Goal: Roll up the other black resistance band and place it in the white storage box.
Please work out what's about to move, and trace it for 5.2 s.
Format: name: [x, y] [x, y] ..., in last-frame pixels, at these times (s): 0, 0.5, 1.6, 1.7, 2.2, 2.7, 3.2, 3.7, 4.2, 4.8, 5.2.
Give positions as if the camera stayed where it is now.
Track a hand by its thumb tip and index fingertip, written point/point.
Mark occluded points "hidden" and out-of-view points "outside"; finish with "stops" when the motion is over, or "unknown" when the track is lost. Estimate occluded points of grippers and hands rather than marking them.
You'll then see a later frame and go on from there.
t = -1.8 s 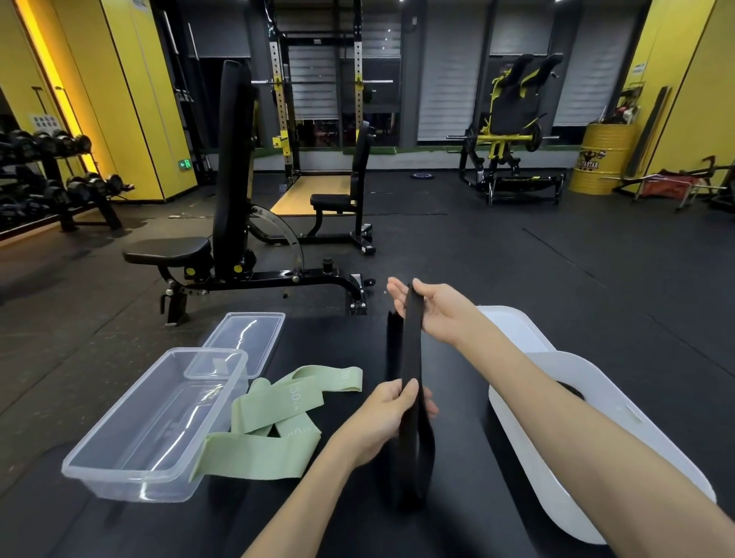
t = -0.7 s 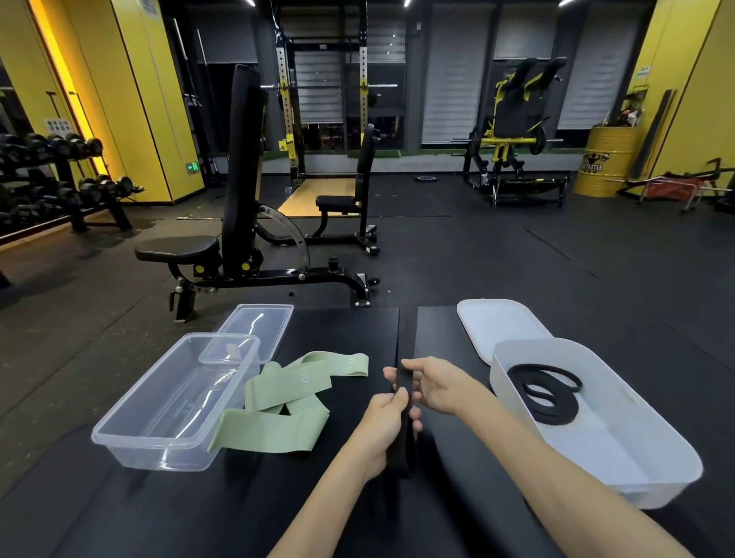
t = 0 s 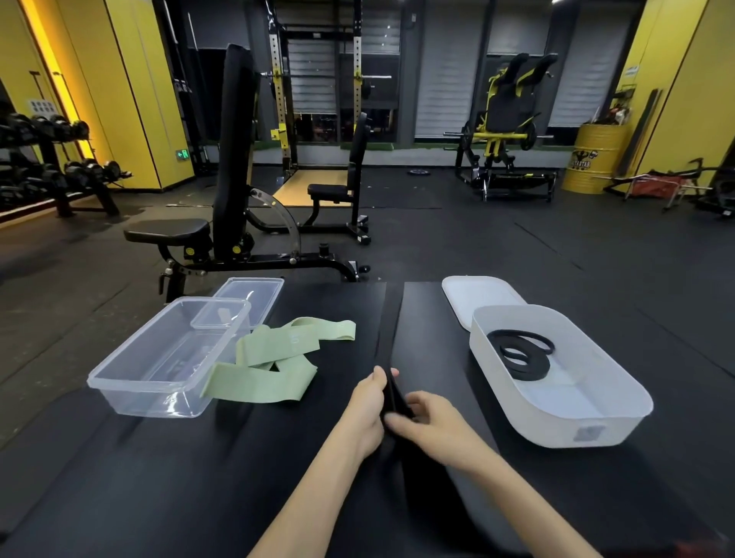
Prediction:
black resistance band: [392, 391] [392, 418] [386, 449] [388, 449] [395, 448] [376, 442] [380, 444] [381, 434] stops
left hand: [381, 365]/[403, 376] [381, 391]/[399, 404] [379, 448]/[376, 446] [380, 445]/[377, 442] [382, 451]/[381, 448] [380, 453]/[370, 428] [382, 451]/[376, 434] [383, 442]/[368, 425] [384, 436]/[366, 427] [387, 443]/[372, 432] [384, 439]/[364, 445]
right hand: [385, 417]/[393, 411] [419, 437]/[401, 423] [404, 451]/[387, 448] [403, 452]/[385, 448] [396, 458]/[387, 444] [388, 450]/[379, 434] [405, 442]/[409, 424] [383, 404]/[379, 402] [396, 427]/[401, 424] [392, 437]/[400, 432] [391, 433]/[399, 431]

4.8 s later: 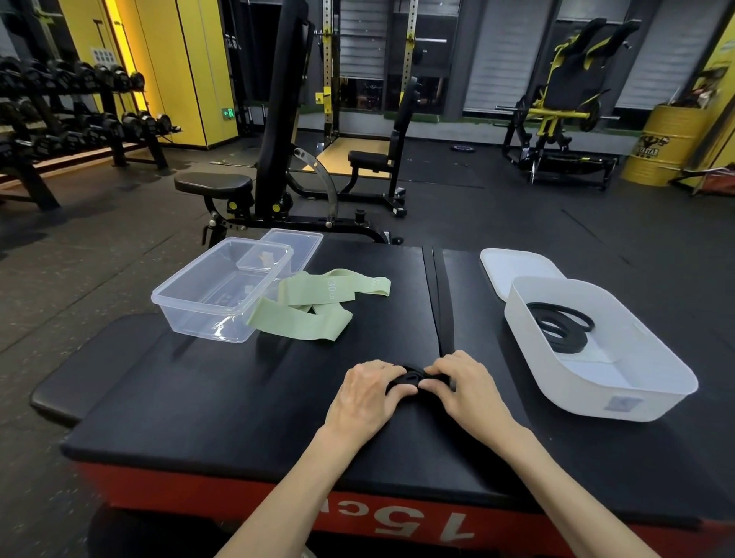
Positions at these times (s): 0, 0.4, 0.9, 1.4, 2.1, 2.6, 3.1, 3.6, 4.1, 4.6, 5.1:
black resistance band: [413, 376] [412, 375] [408, 374] [407, 376] [402, 372] [403, 375] [404, 367] [408, 367] [413, 371] [426, 367] [415, 364]
left hand: [416, 385]/[402, 374] [414, 380]/[393, 384] [410, 389]/[405, 342] [415, 384]/[409, 358] [411, 375]/[392, 358] [414, 385]/[393, 350] [415, 367]/[392, 357] [399, 376]/[392, 358] [406, 381]/[421, 363] [413, 375]/[417, 351] [407, 400]/[393, 362]
right hand: [421, 381]/[429, 378] [420, 378]/[428, 377] [420, 375]/[421, 369] [431, 383]/[421, 373] [432, 380]/[428, 369] [427, 389]/[427, 383] [423, 377]/[422, 374] [396, 374]/[429, 391] [413, 376]/[419, 367] [444, 376]/[431, 349] [433, 380]/[431, 373]

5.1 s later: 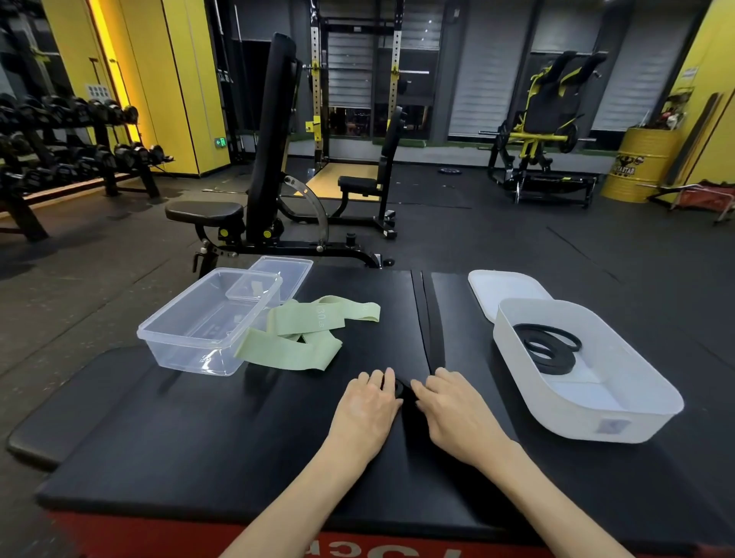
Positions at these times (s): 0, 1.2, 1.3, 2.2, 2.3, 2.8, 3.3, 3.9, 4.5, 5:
black resistance band: [405, 391] [398, 395] [395, 395] [395, 400] [394, 400] [394, 400] [387, 401] [389, 398] stops
left hand: [398, 430]/[384, 390] [391, 406]/[395, 366] [394, 404]/[391, 364] [393, 406]/[393, 363] [394, 406]/[395, 364] [395, 411]/[393, 372] [399, 401]/[379, 365] [405, 403]/[378, 381] [406, 404]/[391, 361] [392, 410]/[399, 367]
right hand: [423, 407]/[421, 401] [415, 418]/[410, 399] [411, 420]/[409, 403] [413, 424]/[401, 393] [423, 419]/[403, 388] [448, 429]/[412, 389] [419, 441]/[408, 395] [425, 420]/[411, 390] [417, 429]/[405, 397] [439, 423]/[405, 392]

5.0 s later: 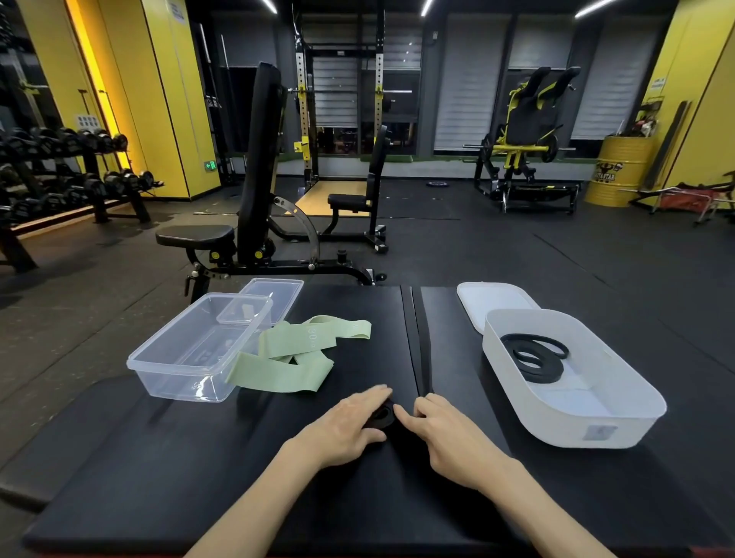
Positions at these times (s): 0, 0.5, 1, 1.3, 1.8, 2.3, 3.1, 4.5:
left hand: [385, 429]/[390, 384] [387, 423]/[390, 383] [389, 419]/[382, 380] [390, 418]/[380, 381] [390, 415]/[376, 378] [393, 418]/[368, 379] [381, 424]/[378, 383] [386, 424]/[378, 387]
right hand: [432, 440]/[397, 410] [428, 424]/[407, 403] [435, 428]/[423, 420] [438, 438]/[421, 432] [432, 444]/[408, 408] [405, 428]/[395, 412] [421, 430]/[393, 399] [409, 443]/[394, 410]

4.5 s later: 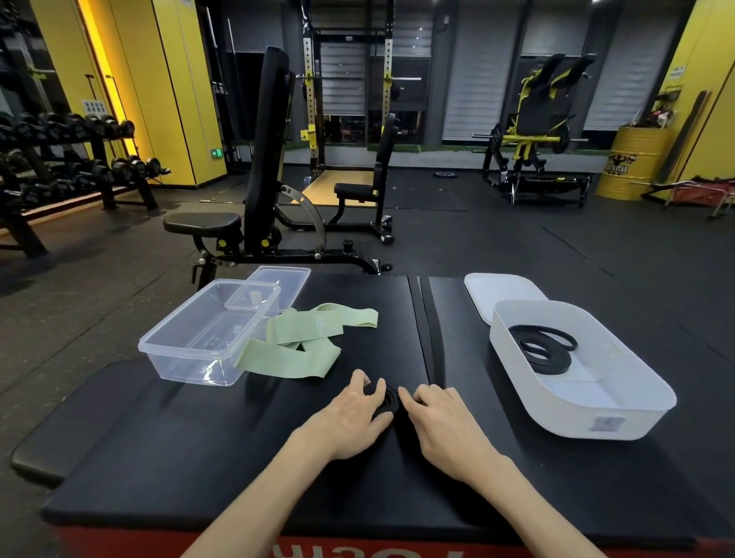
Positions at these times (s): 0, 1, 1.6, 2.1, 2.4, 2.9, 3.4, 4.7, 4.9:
left hand: [393, 410]/[385, 375] [398, 405]/[390, 368] [408, 412]/[385, 376] [413, 409]/[384, 379] [404, 415]/[394, 371] [407, 411]/[388, 370] [410, 420]/[399, 373] [398, 424]/[400, 377] [400, 426]/[398, 379]
right hand: [415, 429]/[401, 396] [418, 420]/[415, 410] [429, 416]/[417, 388] [426, 427]/[414, 398] [427, 427]/[411, 398] [428, 424]/[420, 407] [422, 419]/[411, 394] [430, 415]/[408, 384] [436, 416]/[413, 384]

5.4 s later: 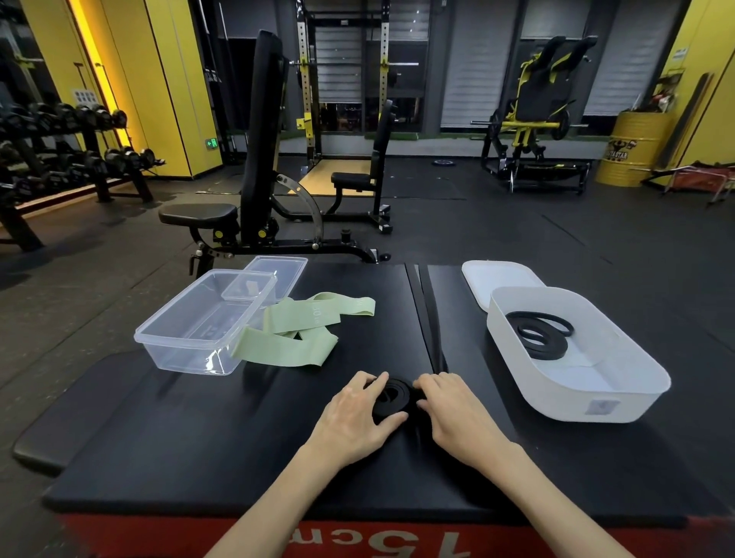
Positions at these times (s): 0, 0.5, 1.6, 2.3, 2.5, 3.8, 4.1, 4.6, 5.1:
black resistance band: [395, 397] [392, 397] [387, 399] [388, 395] [391, 395] [401, 394] [396, 395] [377, 391] [382, 390]
left hand: [407, 410]/[386, 365] [411, 415]/[391, 370] [400, 409]/[379, 357] [400, 405]/[381, 362] [406, 403]/[378, 363] [413, 406]/[387, 386] [414, 413]/[399, 359] [393, 405]/[371, 358] [400, 395]/[363, 368]
right hand: [423, 405]/[416, 395] [425, 401]/[404, 377] [427, 412]/[401, 378] [422, 397]/[406, 378] [421, 401]/[409, 378] [426, 407]/[413, 383] [424, 408]/[409, 380] [414, 398]/[391, 370] [413, 394]/[397, 372]

